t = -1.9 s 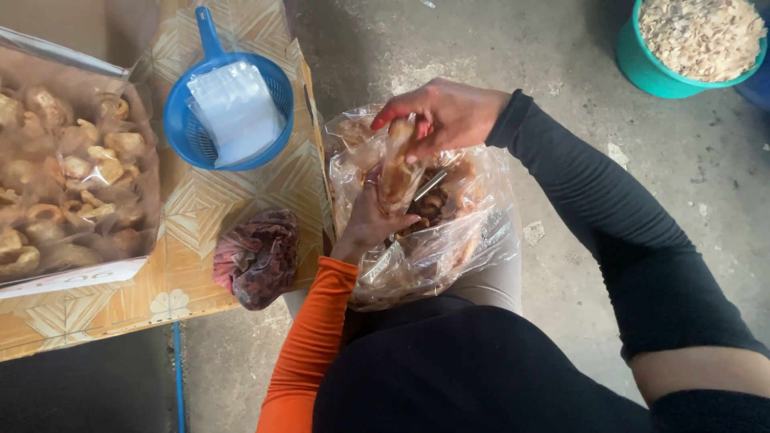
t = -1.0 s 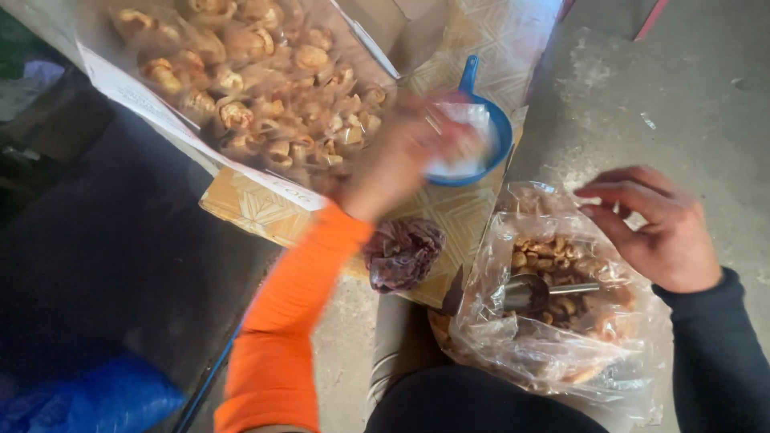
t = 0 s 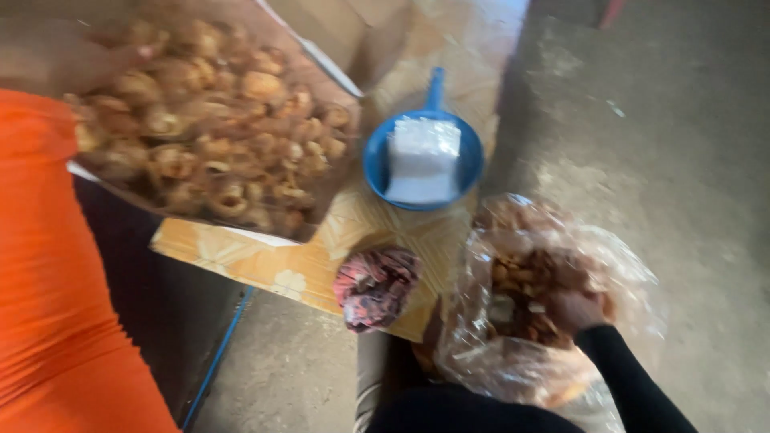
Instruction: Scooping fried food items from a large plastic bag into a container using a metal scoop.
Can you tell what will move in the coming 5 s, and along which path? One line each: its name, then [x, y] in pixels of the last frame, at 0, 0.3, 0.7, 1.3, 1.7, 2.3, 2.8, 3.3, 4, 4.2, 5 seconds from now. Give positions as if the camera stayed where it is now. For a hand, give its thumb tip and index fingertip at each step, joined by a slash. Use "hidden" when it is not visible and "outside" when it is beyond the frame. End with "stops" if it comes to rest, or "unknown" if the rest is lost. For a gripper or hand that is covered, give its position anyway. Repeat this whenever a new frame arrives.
metal scoop: [505, 310] [551, 286] [500, 290] [508, 304] [497, 307] [491, 305] [544, 274] [604, 235] [587, 234] [586, 239] [506, 312]
small clear plastic bag: hidden [428, 155] [426, 163] [417, 149] [427, 155] [467, 120] [504, 309] [509, 294] [532, 292] [540, 292] [531, 261]
left hand: [153, 48]/[124, 69] [402, 191]/[390, 167] [414, 207]/[415, 196] [419, 132]/[392, 124] [412, 131]/[410, 121] [450, 96]/[445, 101] [516, 270]/[512, 270] [537, 287]/[535, 280] [564, 271]/[562, 265] [565, 273]/[562, 265] [557, 276]/[552, 203]
right hand: [549, 308]/[538, 297] [576, 290]/[574, 285] [524, 296]/[520, 285] [515, 306]/[511, 303] [508, 308]/[499, 299] [510, 313]/[504, 305] [581, 292]/[572, 280] [663, 246]/[651, 233] [630, 224]/[615, 211] [631, 220]/[614, 213] [543, 254]/[549, 251]

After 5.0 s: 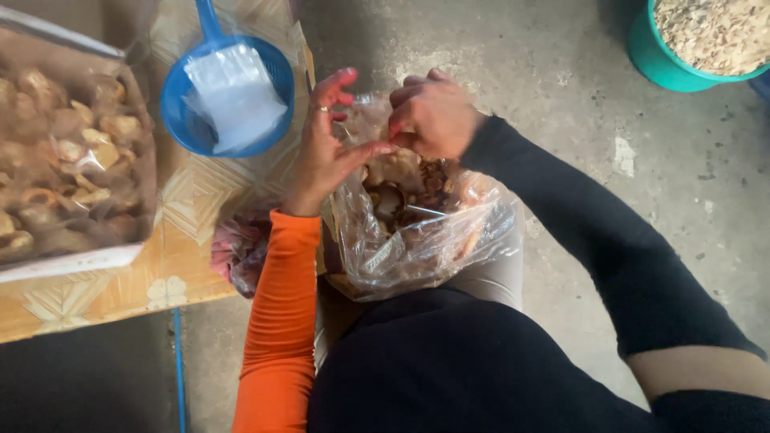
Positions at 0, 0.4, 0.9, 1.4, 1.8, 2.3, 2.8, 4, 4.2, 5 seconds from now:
metal scoop: [395, 204] [395, 204] [395, 204] [395, 204] [395, 204] [395, 204] [395, 204] [402, 193] [433, 142] [401, 180]
small clear plastic bag: [380, 150] [366, 144] [322, 137] [378, 151] [359, 165] [361, 183] outside hidden hidden hidden
left hand: [400, 151]/[359, 81] [399, 176]/[376, 137] [361, 195]/[342, 135] [394, 206]/[368, 137] [393, 207]/[377, 151] [364, 172]/[366, 156] outside [145, 85]/[127, 78] [269, 154]/[244, 110] [192, 58]/[193, 60]
right hand: [389, 139]/[393, 134] [397, 100]/[398, 100] [430, 144]/[417, 133] [410, 126]/[397, 95] [367, 152]/[369, 144] [368, 163]/[364, 166] [432, 125]/[415, 116] [436, 190]/[431, 181] [450, 146]/[454, 138] [404, 187]/[405, 181]

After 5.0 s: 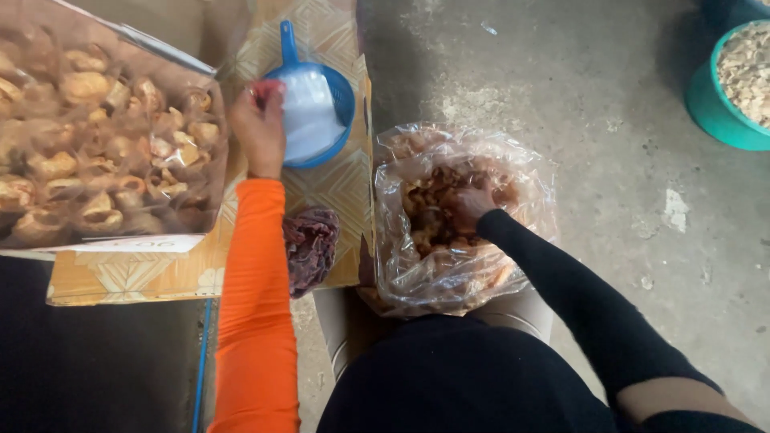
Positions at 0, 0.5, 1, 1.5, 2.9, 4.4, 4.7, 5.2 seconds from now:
metal scoop: [443, 210] [427, 235] [459, 198] [474, 161] [462, 156] [436, 222] stops
small clear plastic bag: [303, 111] [284, 119] [393, 240] [425, 227] [438, 215] [417, 184] [435, 192] [406, 193]
left hand: [279, 86]/[279, 88] [271, 83]/[258, 93] [382, 216]/[378, 215] [423, 206]/[419, 202] [453, 203]/[450, 197] [444, 229]/[423, 174] [458, 233]/[441, 173] [411, 203]/[421, 175]
right hand: [445, 218]/[446, 212] [441, 242]/[440, 238] [490, 196]/[484, 194] [519, 150]/[505, 149] [480, 129]/[476, 127] [485, 164]/[475, 147] [445, 167]/[442, 157] [467, 171]/[449, 135]

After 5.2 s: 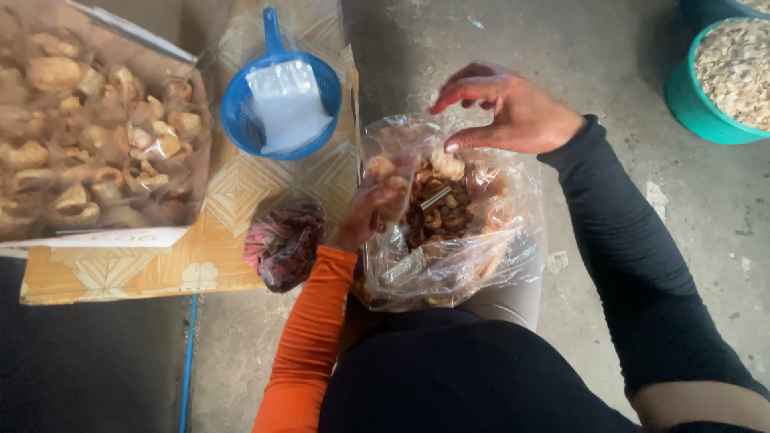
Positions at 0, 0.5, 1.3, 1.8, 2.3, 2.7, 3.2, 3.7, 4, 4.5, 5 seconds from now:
metal scoop: [423, 207] [423, 207] [423, 207] [423, 207] [423, 207] [423, 207] [417, 210] [418, 226] [412, 223] [445, 192] [469, 124]
small clear plastic bag: [392, 178] [412, 188] outside outside hidden hidden hidden hidden hidden hidden hidden
small clear plastic bag: hidden hidden hidden hidden hidden [284, 89] [289, 96] [281, 90] [278, 74] [395, 173] [411, 199]
left hand: [397, 188]/[407, 160] [419, 240]/[412, 169] outside outside unknown
right hand: [453, 152]/[435, 115] [414, 151]/[407, 152] [466, 154]/[452, 144] [478, 200]/[472, 195] [462, 227]/[463, 218] [445, 204]/[438, 191] [431, 188]/[433, 185] [439, 212]/[424, 209] [425, 231]/[412, 235] [469, 181]/[460, 176] [504, 112]/[492, 108]

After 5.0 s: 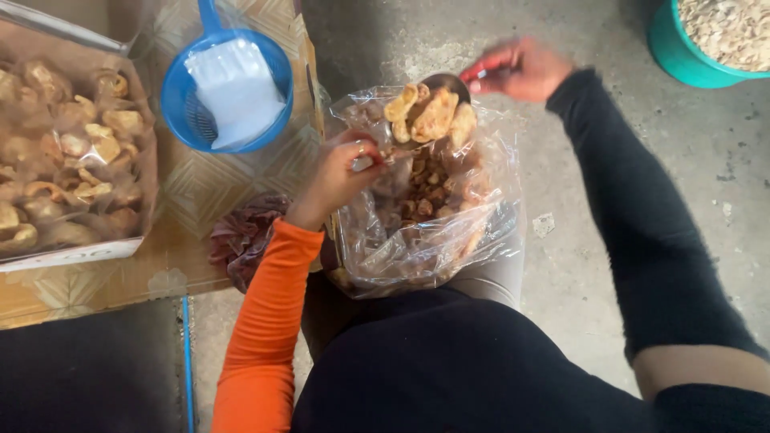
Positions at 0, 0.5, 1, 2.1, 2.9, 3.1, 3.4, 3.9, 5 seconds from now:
metal scoop: [438, 106] [422, 124] [418, 121] [429, 183] stops
small clear plastic bag: [383, 192] [398, 185] [396, 191] [417, 203] [406, 183] [412, 170] [414, 182] [346, 164] [96, 52]
left hand: [385, 170]/[380, 167] [400, 166]/[397, 163] [397, 174]/[393, 169] [407, 185]/[404, 174] [439, 229]/[441, 186] [426, 228]/[409, 151] [426, 231]/[404, 150] [347, 145]/[357, 137] outside
right hand: [473, 91]/[461, 86] [442, 97]/[431, 92] [430, 81]/[419, 88] [398, 162]/[390, 160] [415, 118]/[417, 120] [441, 93]/[437, 96] [431, 157]/[428, 158] [394, 111]/[378, 98] [63, 11]/outside

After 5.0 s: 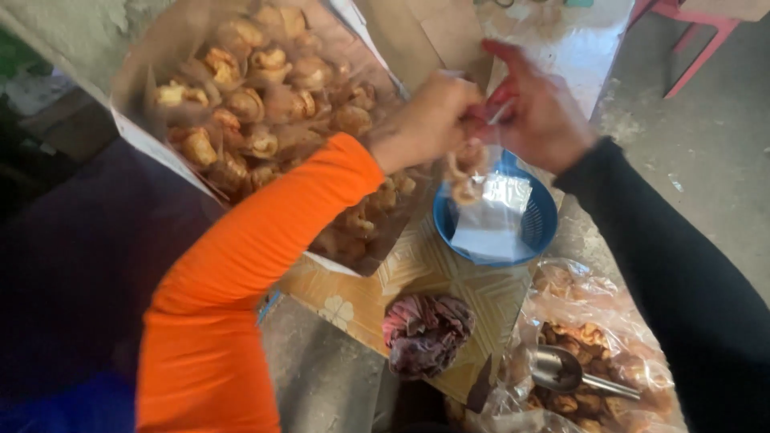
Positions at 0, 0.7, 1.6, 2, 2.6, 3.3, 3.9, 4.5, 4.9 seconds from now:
metal scoop: [556, 368] [556, 368] [556, 368] [554, 368] [552, 368] [548, 348] [551, 367] [617, 360] [616, 354]
small clear plastic bag: [469, 168] outside [267, 13] [287, 42] hidden hidden hidden hidden hidden
small clear plastic bag: hidden hidden hidden hidden [496, 214] [510, 218] [549, 231] [600, 383] outside
left hand: [476, 122]/[472, 127] [289, 53]/[286, 62] [274, 72]/[271, 33] [298, 77]/[301, 30] [468, 197]/[444, 183] [489, 230]/[480, 234] [556, 211]/[564, 208] [599, 367]/[590, 359] [632, 409]/[629, 392]
right hand: [473, 138]/[484, 57] outside/[400, 5] [294, 33]/[296, 29] [288, 43]/[300, 26] [588, 390]/[589, 368] [582, 362]/[573, 346] [577, 385]/[567, 371] [663, 386]/[657, 371] [666, 385]/[661, 373]

